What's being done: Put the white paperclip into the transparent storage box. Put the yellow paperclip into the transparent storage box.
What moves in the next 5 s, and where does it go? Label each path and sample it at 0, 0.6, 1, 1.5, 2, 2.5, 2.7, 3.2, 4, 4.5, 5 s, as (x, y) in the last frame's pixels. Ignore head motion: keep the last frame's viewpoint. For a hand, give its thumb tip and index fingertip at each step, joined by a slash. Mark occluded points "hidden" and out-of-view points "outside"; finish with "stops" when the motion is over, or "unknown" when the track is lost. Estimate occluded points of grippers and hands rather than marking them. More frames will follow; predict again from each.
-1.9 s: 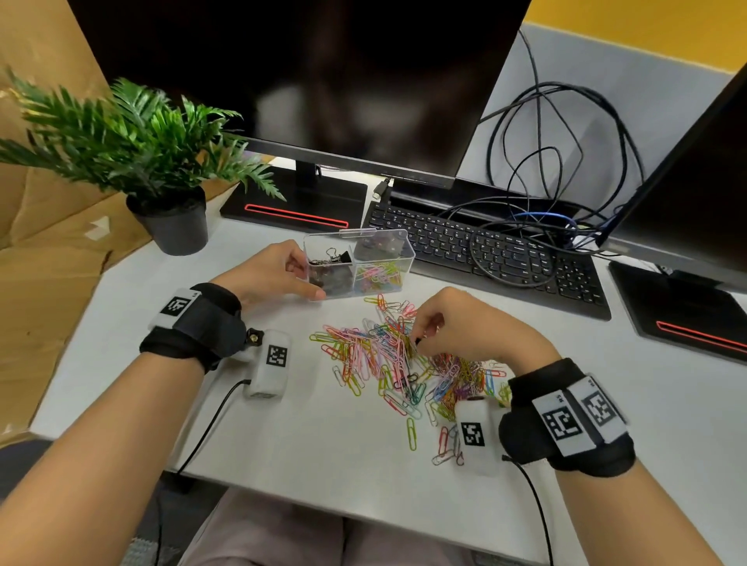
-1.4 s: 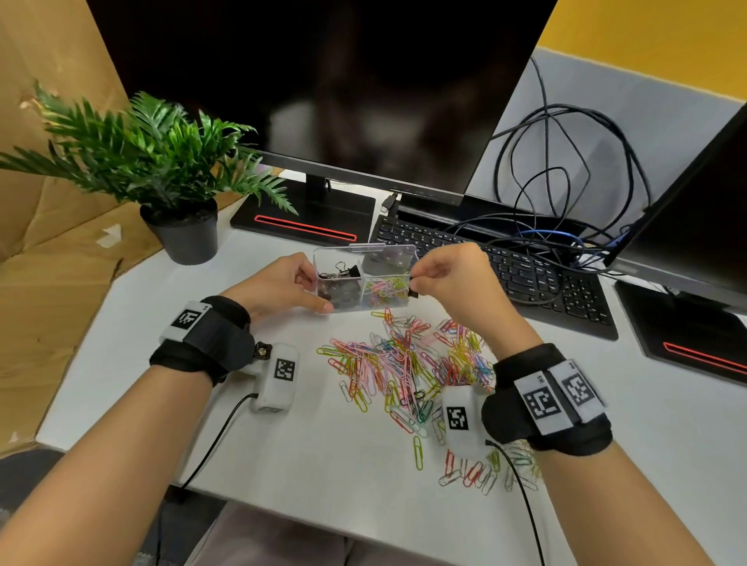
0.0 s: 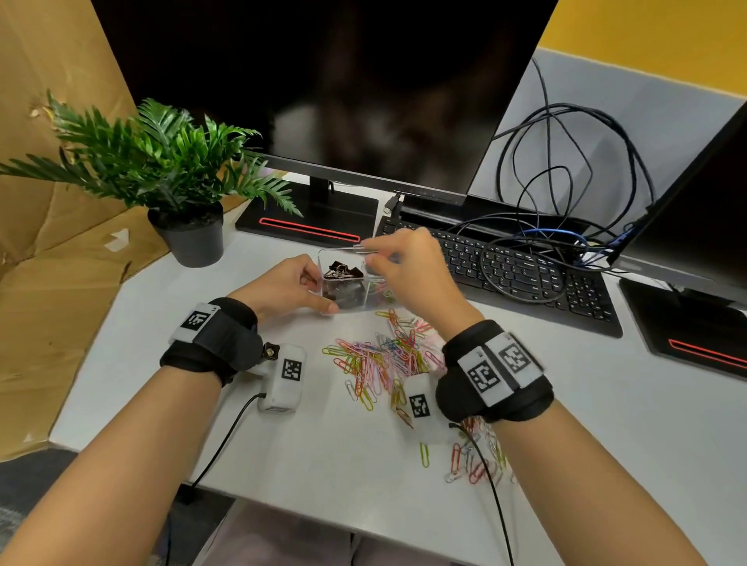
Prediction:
yellow paperclip bunch: hidden hidden hidden hidden hidden hidden hidden (459, 348) (414, 259) hidden hidden
left hand: (337, 313)/(322, 284) (336, 303)/(307, 246) (439, 295)/(416, 248) (493, 455)/(516, 413) (477, 397)/(483, 390) (439, 369)/(445, 347) (429, 317)/(424, 293) (352, 298)/(308, 230) (350, 306)/(341, 282) stops
right hand: (368, 254)/(361, 243) (566, 425)/(556, 402) (555, 449)/(553, 429) (537, 379)/(539, 373) (506, 386)/(511, 365) (469, 418)/(477, 371) (456, 403)/(465, 366) (468, 353)/(467, 352) (423, 250)/(424, 241) (449, 254)/(440, 250) (470, 334)/(472, 322)

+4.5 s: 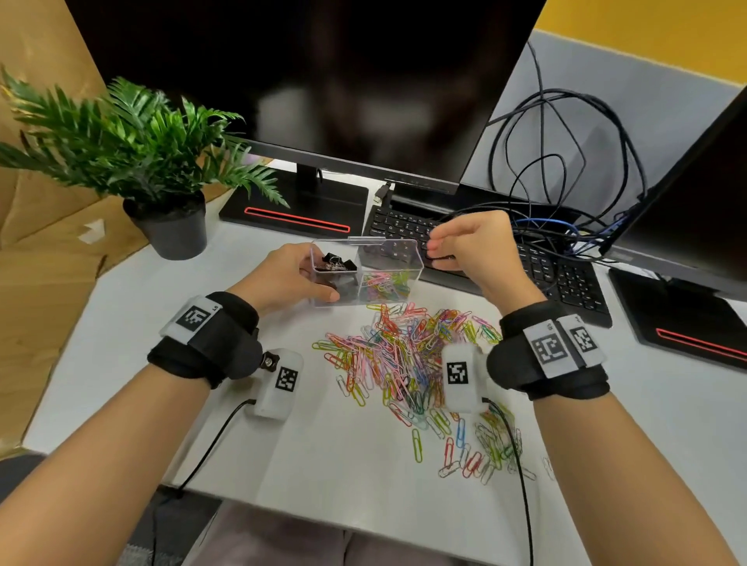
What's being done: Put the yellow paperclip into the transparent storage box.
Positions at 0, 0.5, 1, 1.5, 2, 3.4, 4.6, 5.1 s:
pink and blue paperclips: hidden hidden hidden (454, 296) (389, 242) hidden hidden hidden
yellow and pink paperclip bunch: hidden hidden hidden hidden hidden hidden (444, 254) (385, 252)
right hand: (441, 244)/(432, 240) (462, 326)/(464, 313) (443, 343)/(446, 330) (457, 306)/(458, 306) (393, 248)/(389, 246) (434, 358)/(450, 329) (445, 243)/(446, 237) (392, 240)/(386, 236)

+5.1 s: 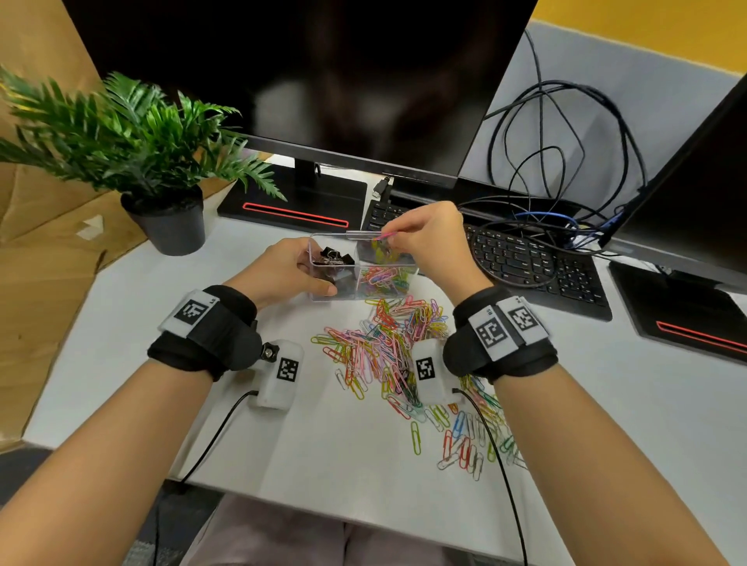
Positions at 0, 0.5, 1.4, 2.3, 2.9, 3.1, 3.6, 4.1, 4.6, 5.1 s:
transparent storage box: (362, 266) (364, 265) (364, 266) (364, 266) (364, 265) (364, 265) (363, 266) (361, 265) (343, 262) (344, 262)
multicolored paperclip bunch: hidden hidden (420, 315) (429, 256) (424, 210) (416, 215) (390, 260) hidden hidden hidden
left hand: (336, 293)/(328, 268) (337, 293)/(329, 270) (338, 295)/(330, 270) (337, 293)/(328, 269) (338, 294)/(330, 270) (337, 295)/(329, 270) (337, 295)/(329, 270) (333, 294)/(324, 269) (317, 290)/(306, 267) (318, 291)/(308, 268)
right hand: (390, 233)/(384, 230) (458, 262)/(440, 265) (429, 319)/(423, 315) (437, 250)/(438, 243) (438, 201)/(438, 193) (427, 207)/(425, 198) (402, 246)/(394, 242) (439, 242)/(416, 240) (384, 328)/(390, 293) (396, 324)/(399, 315)

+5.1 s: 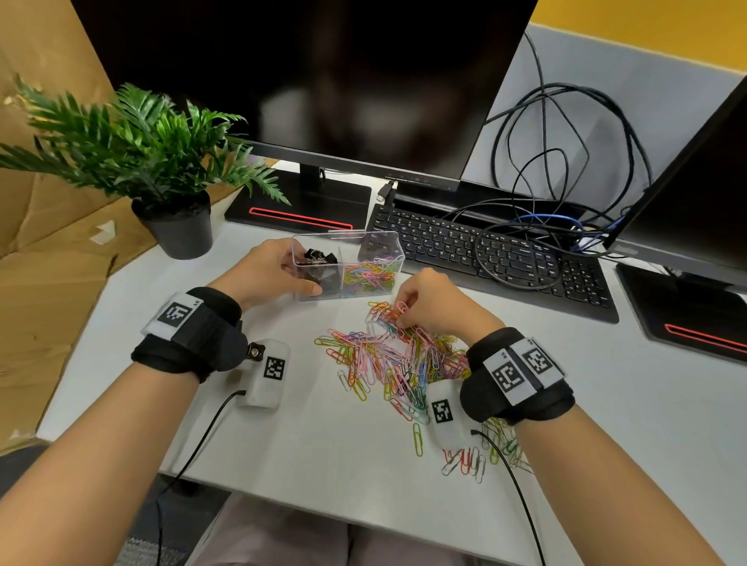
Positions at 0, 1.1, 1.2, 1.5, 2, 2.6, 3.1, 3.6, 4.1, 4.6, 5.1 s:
red and pink paperclip bunch: (394, 315) (378, 250) (378, 256) hidden hidden hidden hidden hidden hidden hidden hidden
white, pink and green paperclip bunch: hidden hidden hidden hidden hidden hidden (403, 317) (404, 267) (389, 220) hidden hidden
right hand: (399, 326)/(401, 317) (382, 236)/(374, 232) (405, 234)/(389, 230) (419, 252)/(409, 254) (405, 245)/(399, 248) (388, 341)/(400, 317) (413, 320)/(408, 320) (423, 272)/(419, 272) (409, 217)/(405, 218) (423, 274)/(415, 278) (390, 339)/(389, 312)

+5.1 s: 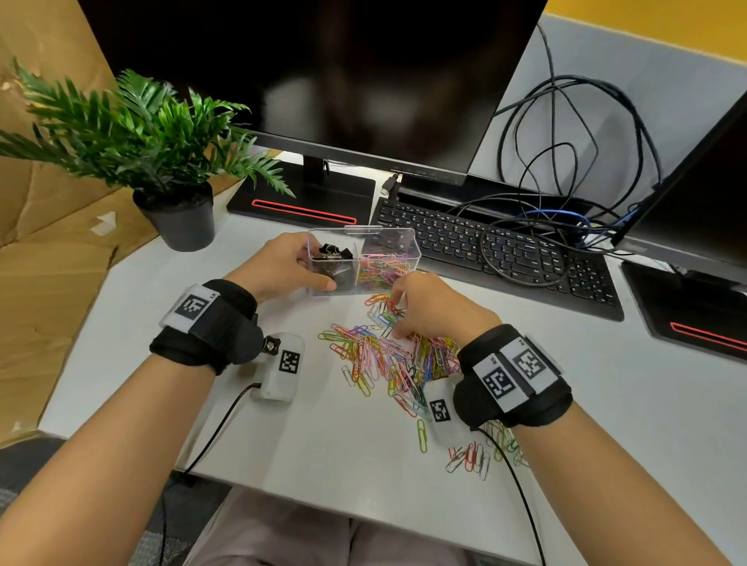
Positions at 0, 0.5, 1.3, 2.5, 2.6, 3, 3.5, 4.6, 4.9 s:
pale paperclip: hidden hidden hidden hidden hidden hidden (433, 264) (391, 231) hidden
right hand: (394, 335)/(393, 307) (405, 319)/(401, 320) (411, 228)/(406, 223) (458, 378)/(456, 338) (459, 367)/(456, 341) (458, 340)/(454, 337) (447, 273)/(449, 271) (405, 234)/(397, 221) (454, 295)/(449, 269)

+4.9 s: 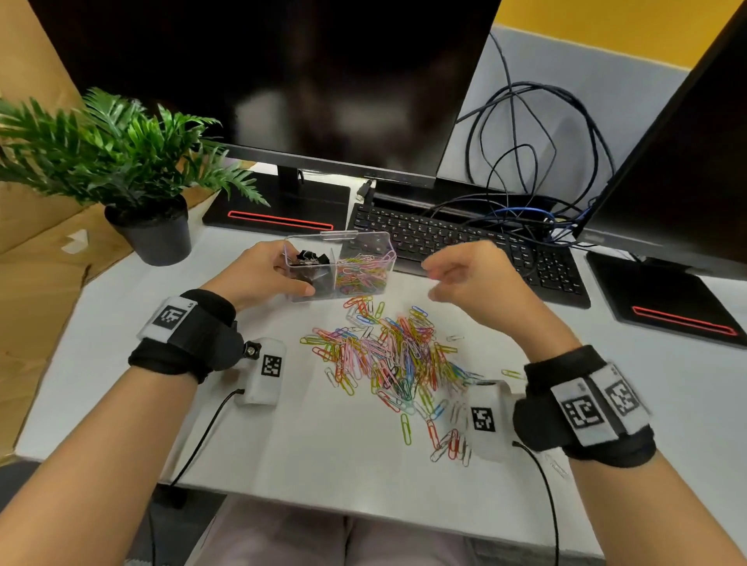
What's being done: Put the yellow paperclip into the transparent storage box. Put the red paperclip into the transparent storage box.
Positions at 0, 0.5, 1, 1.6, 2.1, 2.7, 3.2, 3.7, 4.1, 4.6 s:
yellow and white paperclips: hidden hidden hidden hidden hidden hidden (439, 348) (438, 287) (387, 243) hidden
right hand: (429, 293)/(422, 268) (521, 417)/(520, 386) (472, 417)/(472, 359) (494, 412)/(483, 395) (496, 437)/(510, 424) (436, 403)/(446, 342) (446, 355)/(440, 350) (442, 285)/(440, 281) (387, 234)/(384, 233) (381, 230)/(376, 228)

